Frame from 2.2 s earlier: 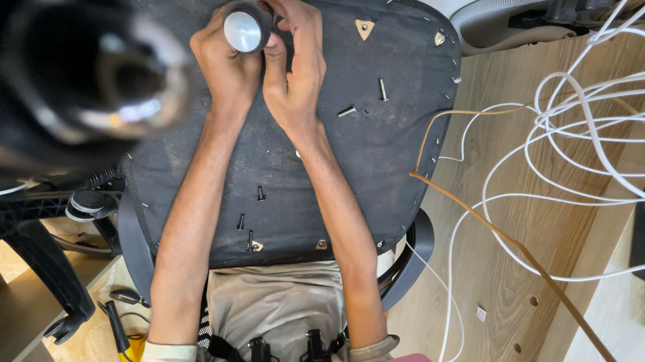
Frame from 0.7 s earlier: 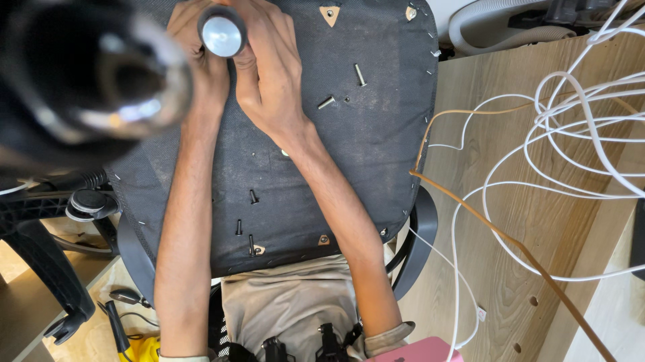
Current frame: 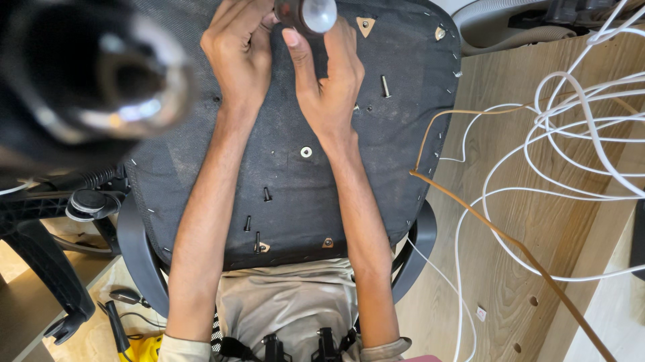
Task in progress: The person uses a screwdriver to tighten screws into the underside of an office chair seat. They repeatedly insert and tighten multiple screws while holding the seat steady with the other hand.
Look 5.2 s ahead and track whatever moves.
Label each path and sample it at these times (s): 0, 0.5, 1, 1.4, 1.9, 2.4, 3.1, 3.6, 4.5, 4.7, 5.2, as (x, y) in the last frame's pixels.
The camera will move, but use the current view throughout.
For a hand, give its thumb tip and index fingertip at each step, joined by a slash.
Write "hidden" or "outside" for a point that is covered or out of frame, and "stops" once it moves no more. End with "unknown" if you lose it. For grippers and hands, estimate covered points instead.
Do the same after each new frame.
red and black screwdriver: (305, 12) (316, 11) (337, 22) (345, 28) (353, 39) (343, 35) (335, 23) (315, 38) (279, 22) (308, 14) (323, 6)
black office chair seat: (297, 128) (303, 133) (310, 136) (307, 137) (303, 137) (303, 137) (303, 137) (303, 137) (303, 136) (299, 133) (300, 126)
left hand: (265, 19)/(271, 4) (291, 13)/(295, 6) (313, 19)/(311, 7) (309, 22)/(313, 11) (312, 22)/(308, 9) (294, 23)/(308, 16) (292, 15)/(295, 5) (295, 19)/(290, 7) (282, 22)/(287, 30) (277, 14)/(284, 5) (299, 9)/outside
right hand: (289, 36)/(308, 9) (284, 27)/(305, 9) (314, 26)/(327, 17) (314, 29)/(318, 17) (314, 30)/(327, 9) (312, 27)/(308, 18) (293, 39)/(320, 16) (271, 39)/(318, 1) (278, 43)/(305, 6) (282, 34)/(312, 5) (320, 20)/outside

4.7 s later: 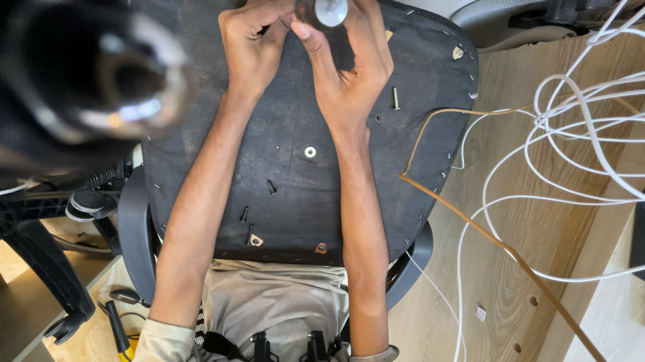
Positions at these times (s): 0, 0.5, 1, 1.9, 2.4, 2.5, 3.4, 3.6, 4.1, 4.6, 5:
red and black screwdriver: (321, 10) (335, 2) (316, 4) (347, 6) (340, 17) (337, 15) (321, 9) (321, 17) (300, 14) (321, 14) (329, 22)
left hand: (290, 10)/(296, 0) (311, 5)/outside (306, 2)/(310, 0) (316, 4)/outside (317, 8)/outside (315, 6)/outside (311, 16)/outside (304, 20)/outside (314, 26)/outside (304, 23)/(310, 1) (315, 34)/outside
right hand: (296, 28)/outside (333, 15)/outside (311, 36)/outside (359, 45)/(370, 20) (329, 43)/(338, 31) (318, 52)/(347, 23) (310, 32)/(342, 1) (297, 33)/(337, 7) (287, 30)/(313, 1) (307, 33)/outside (315, 36)/(342, 2)

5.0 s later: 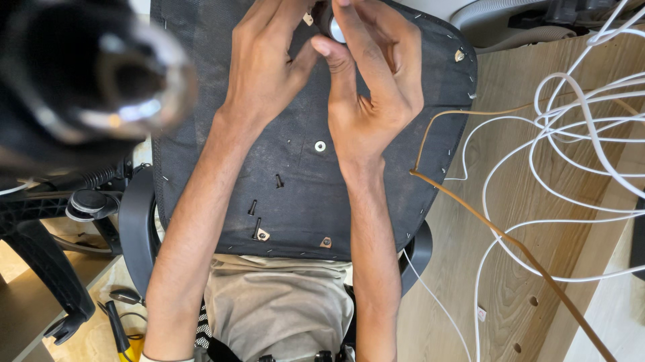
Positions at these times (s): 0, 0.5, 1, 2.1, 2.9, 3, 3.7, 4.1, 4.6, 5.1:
red and black screwdriver: (331, 22) (317, 30) (332, 11) (315, 10) (331, 16) (320, 19) (327, 23) (334, 27) (356, 30) (368, 32)
left hand: (315, 34)/outside (301, 44)/(308, 4) (319, 22)/outside (297, 38)/(302, 3) (357, 48)/(313, 2) (356, 50)/(311, 3) (319, 27)/(315, 2) (317, 31)/outside (333, 36)/(335, 1) (338, 37)/(338, 0)
right hand: (316, 36)/(344, 2) (310, 46)/(329, 21) (342, 27)/(350, 4) (309, 21)/(323, 4) (323, 61)/(326, 43) (318, 46)/(331, 27) (324, 28)/(319, 11) (325, 36)/(324, 13) (328, 33)/(328, 20) (328, 32)/(326, 27)

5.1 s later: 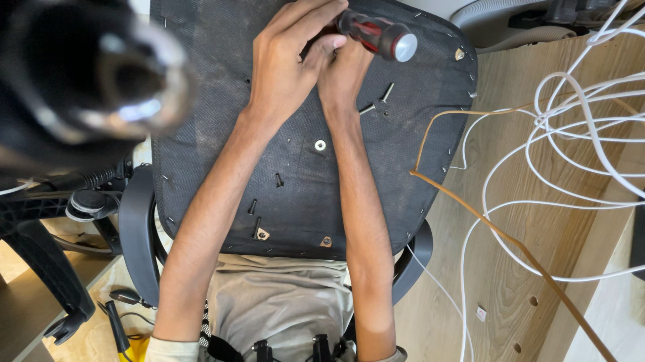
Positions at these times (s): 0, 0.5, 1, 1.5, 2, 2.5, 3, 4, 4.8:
red and black screwdriver: (369, 32) (349, 11) (310, 29) (289, 9) (322, 6) (356, 13) (334, 12) hidden (341, 25)
left hand: (339, 37)/(339, 1) (327, 27)/outside (315, 17)/(311, 5) outside/(318, 4) (305, 12)/(316, 5) (304, 9)/outside (307, 6)/outside (297, 8)/(304, 1) (304, 10)/(317, 2)
right hand: (330, 33)/(327, 28) (325, 31)/(325, 20) (319, 34)/(320, 2) (336, 30)/(342, 6) (311, 19)/outside (315, 20)/(326, 13) (308, 17)/(322, 13) (295, 17)/outside (319, 19)/(324, 6)

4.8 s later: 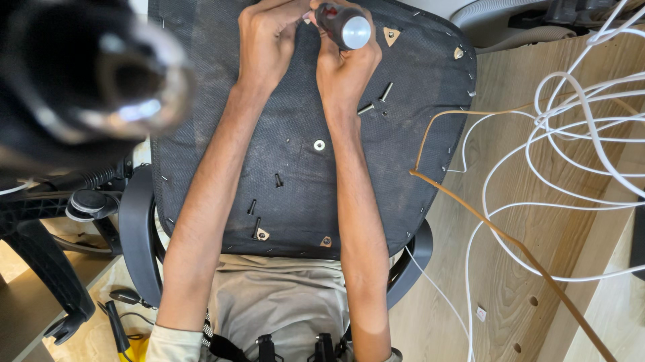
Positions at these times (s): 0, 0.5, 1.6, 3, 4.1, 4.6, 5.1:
red and black screwdriver: (340, 24) (345, 7) (328, 9) (343, 8) (365, 6) (448, 31) (454, 42)
black screw: hidden hidden hidden hidden hidden (315, 59) (308, 107)
left hand: (303, 10)/(315, 1) (300, 6)/(311, 0) (301, 10)/(310, 8) (314, 14)/(317, 5) (309, 30)/(311, 3) (317, 70)/(322, 59) (332, 113)/(326, 92)
right hand: (318, 18)/(323, 5) (310, 13)/(328, 7) (308, 13)/(320, 1) (315, 13)/outside (344, 13)/(356, 3) (411, 35)/(453, 10) (432, 43)/(449, 27)

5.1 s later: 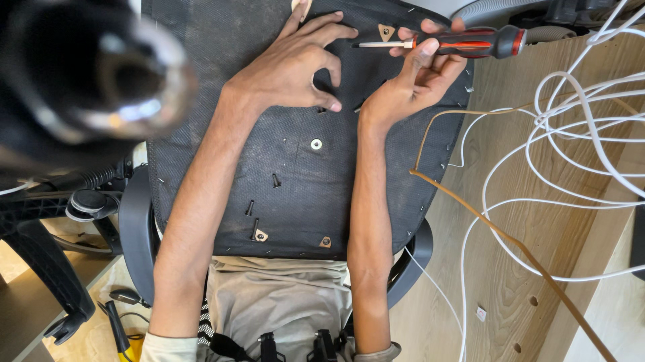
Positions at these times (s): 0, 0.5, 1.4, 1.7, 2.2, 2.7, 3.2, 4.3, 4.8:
red and black screwdriver: (453, 43) (482, 54) (465, 52) (463, 50) (458, 58) (466, 81) (471, 94) (418, 115) (413, 123)
black office chair seat: (309, 120) (309, 120) (309, 120) (309, 120) (309, 120) (309, 120) (309, 120) (292, 118) (294, 119)
silver bolt: (358, 109) hidden hidden (356, 99) (353, 68) (367, 100) (376, 104) (362, 99) hidden
left hand: (332, 114)/(326, 92) (366, 120)/(372, 87) (369, 105)/(367, 92) (359, 105)/(366, 93) (352, 73)/(350, 65) (365, 105)/(372, 94) (375, 106)/(377, 93) (363, 105)/(364, 92) (365, 104)/(369, 96)
right hand: (432, 43)/(448, 28) (476, 49)/(491, 33) (467, 51)/(471, 32) (461, 51)/(465, 31) (465, 61)/(467, 41) (443, 82)/(467, 65) (440, 91)/(466, 89) (389, 87)/(439, 104) (388, 88)/(418, 108)

